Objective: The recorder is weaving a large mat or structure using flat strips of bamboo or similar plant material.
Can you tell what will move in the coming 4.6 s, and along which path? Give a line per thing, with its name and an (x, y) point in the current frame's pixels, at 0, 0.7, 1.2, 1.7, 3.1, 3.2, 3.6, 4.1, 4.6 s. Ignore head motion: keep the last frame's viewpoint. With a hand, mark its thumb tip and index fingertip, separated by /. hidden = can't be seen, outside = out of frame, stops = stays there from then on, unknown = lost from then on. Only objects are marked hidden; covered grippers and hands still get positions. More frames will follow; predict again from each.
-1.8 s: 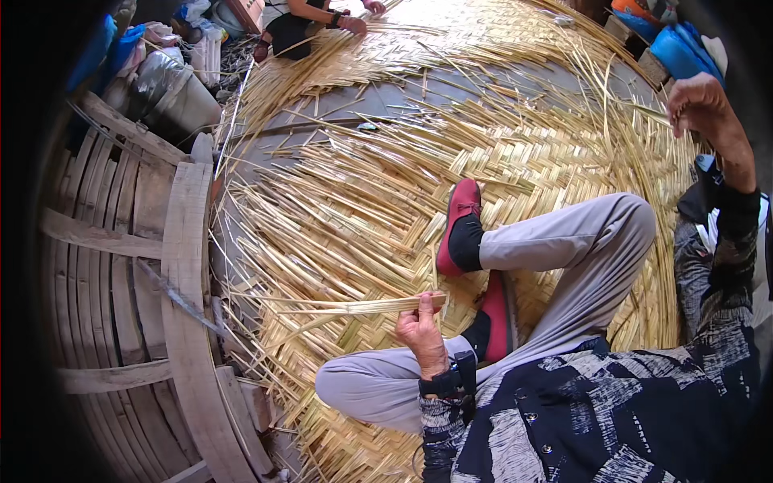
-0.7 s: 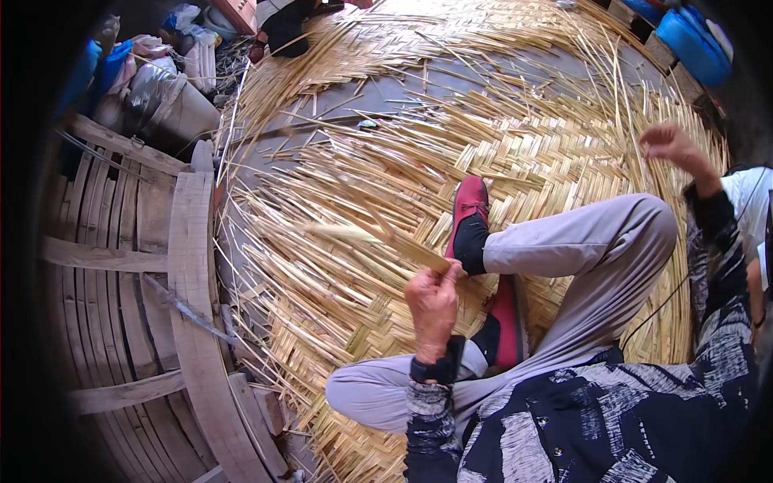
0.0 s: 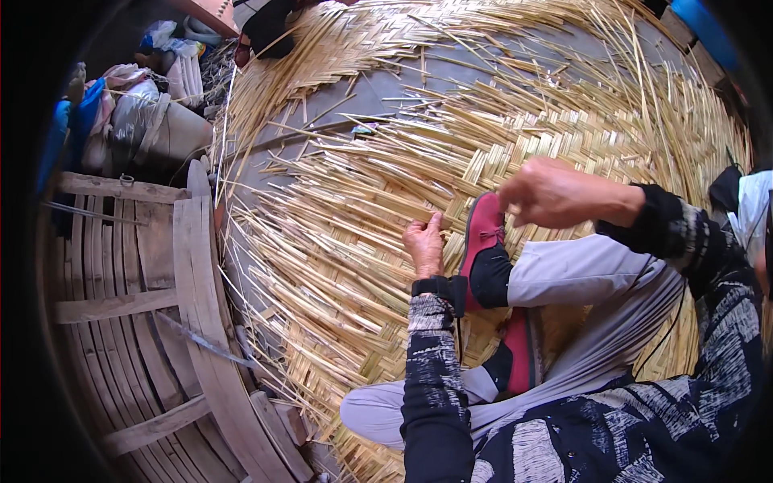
wide flat bamboo strip: (377, 199) (392, 204) (395, 203) (395, 201) (403, 297) (409, 299) (425, 300) (388, 325) (395, 327)
long narrow bamboo strip: hidden (386, 149) (383, 141) (383, 146) (378, 145) (380, 143) (391, 142) (377, 175) (375, 178)
left hand: (437, 213)/(436, 214) (452, 211)/(452, 216) (452, 214)/(450, 218) (453, 214)/(452, 218) (467, 324)/(470, 320) (472, 333)/(475, 329) (480, 336)/(483, 331) (458, 332)/(459, 327) (459, 338)/(461, 334)
right hand: (519, 223)/(509, 211) (450, 183)/(450, 172) (439, 178)/(453, 176) (443, 179)/(456, 177) (442, 174)/(452, 171) (442, 174)/(453, 170) (451, 161)/(447, 156) (444, 213)/(440, 212) (430, 203)/(435, 204)

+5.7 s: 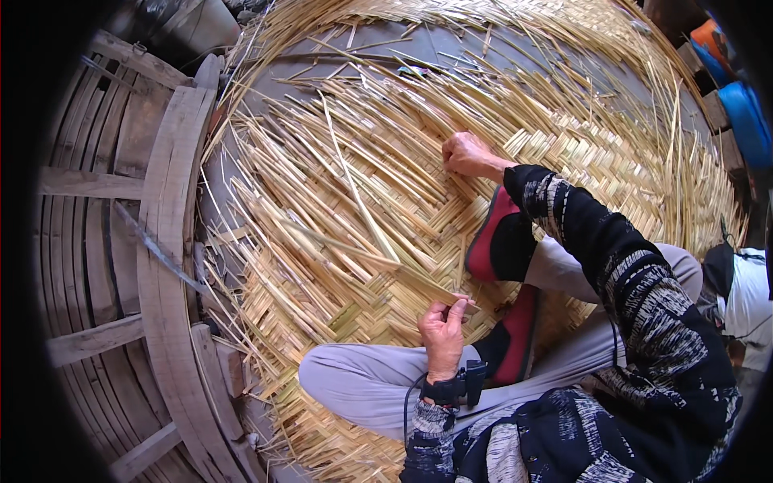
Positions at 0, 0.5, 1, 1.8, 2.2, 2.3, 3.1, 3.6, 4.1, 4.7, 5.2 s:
wide flat bamboo strip: (401, 270) (437, 244) (440, 244) (445, 245) (453, 241) (435, 262) (447, 250) (438, 255) (413, 255) (390, 259) (368, 288)
thin bamboo sliver: hidden hidden hidden (431, 195) (465, 160) (421, 243) (434, 205) (452, 268) (465, 323) (425, 340) (420, 366)
left hand: (461, 300)/(463, 296) (481, 296)/(483, 290) (482, 295)/(485, 289) (484, 297)/(488, 295) (489, 301)/(493, 297) (488, 304)/(491, 298) (488, 305)/(494, 305) (482, 300)/(485, 294) (453, 309)/(458, 301) (437, 322)/(440, 318) (423, 341)/(427, 335)
right hand: (450, 165)/(447, 163) (466, 257)/(464, 254) (442, 261)/(452, 264) (431, 246)/(434, 246) (442, 243)/(442, 241) (439, 258)/(439, 258) (432, 244)/(432, 235) (430, 258)/(431, 254) (422, 251)/(415, 252) (390, 282)/(397, 285) (383, 327)/(401, 317)

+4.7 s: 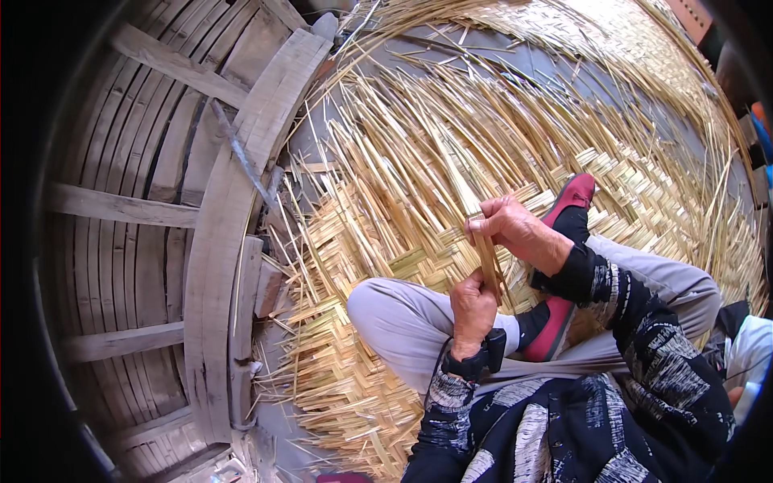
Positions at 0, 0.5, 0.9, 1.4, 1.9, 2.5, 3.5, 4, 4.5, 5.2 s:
wide flat bamboo strip: (472, 209) (448, 227) (455, 219) (459, 225) (468, 219) (432, 206) (329, 204) (301, 254) (306, 254) (314, 262)
thin bamboo sliver: (495, 266) (480, 289) (467, 294) (471, 295) (534, 225) hidden hidden (503, 251) stops
left hand: (493, 280)/(496, 277) (477, 291)/(482, 287) (445, 298)/(445, 298) (438, 300)/(438, 298) (450, 292)/(450, 289) (441, 279)/(439, 279) (369, 296)/(373, 291) (338, 301)/(338, 294) (345, 293)/(344, 287) (353, 288)/(351, 286)
right hand: (471, 223)/(475, 228) (450, 263)/(468, 260) (442, 243)/(449, 244) (456, 248)/(464, 253) (476, 226)/(479, 229) (485, 195)/(483, 196) (336, 272)/(339, 270) (322, 298)/(328, 292) (355, 278)/(347, 274) (370, 286)/(361, 282)

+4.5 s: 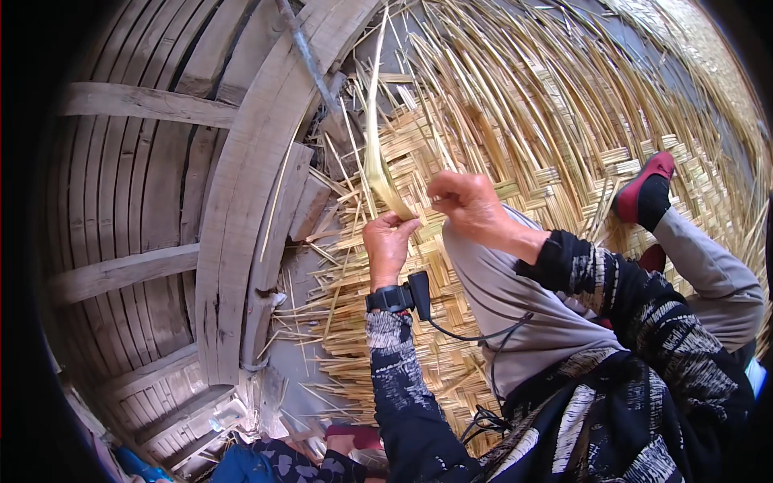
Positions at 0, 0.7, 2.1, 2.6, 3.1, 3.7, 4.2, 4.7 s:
wide flat bamboo strip: (374, 169) (373, 183) (377, 180) (386, 171) (381, 175) (372, 199) (381, 183) (376, 182)
right hand: (444, 203)/(436, 197) (456, 215)/(447, 209) (456, 216)/(447, 209) (456, 216)/(447, 209) (456, 215)/(448, 208) (456, 216)/(447, 209) (454, 217)/(446, 212) (414, 273)/(421, 255)

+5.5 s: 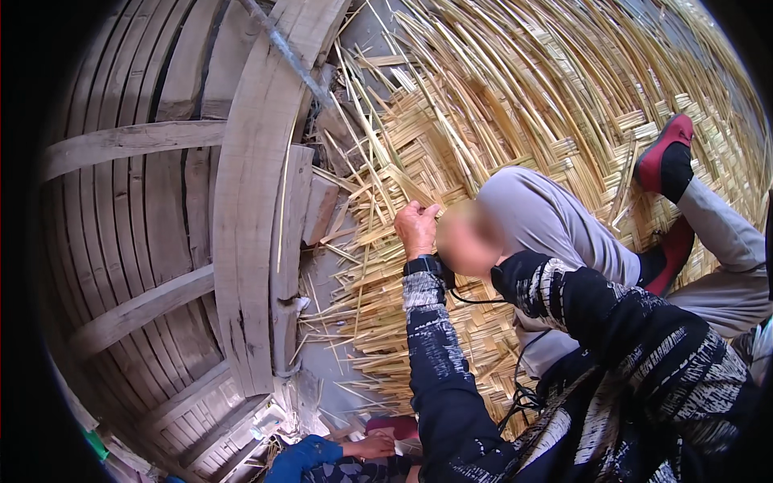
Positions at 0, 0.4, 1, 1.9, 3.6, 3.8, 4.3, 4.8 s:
wide flat bamboo strip: (389, 167) (390, 164) (389, 166) (393, 162) (404, 163) (402, 160) (401, 155) (415, 158)
right hand: (453, 242)/(456, 220) (458, 251)/(457, 225) (450, 222)/(453, 210) (452, 228)/(452, 212) stops

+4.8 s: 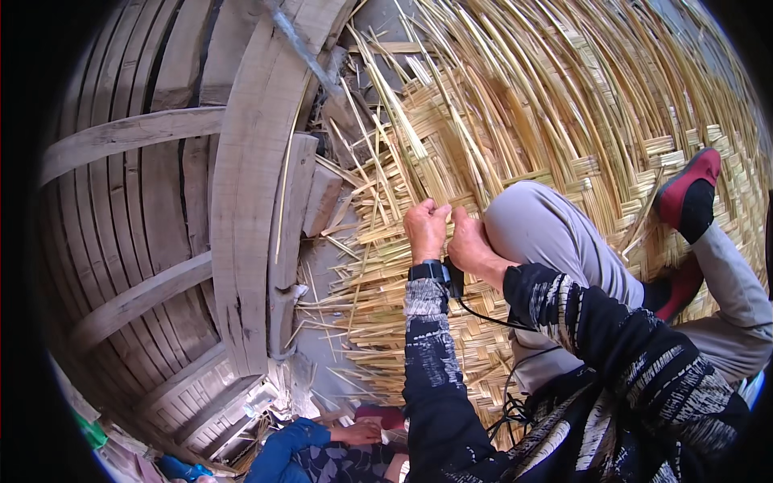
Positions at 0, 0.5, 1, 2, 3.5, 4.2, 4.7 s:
left hand: (444, 208)/(436, 219) (439, 198)/(438, 207) (441, 204)/(436, 214) (441, 206)/(431, 205) (467, 231)/(432, 221) (467, 234)/(440, 219) (457, 233)/(433, 221)
right hand: (454, 241)/(455, 219) (454, 246)/(454, 221) (447, 240)/(453, 220) (446, 233)/(454, 224) (476, 230)/(440, 218) (457, 238)/(425, 221) (507, 303)/(480, 283)

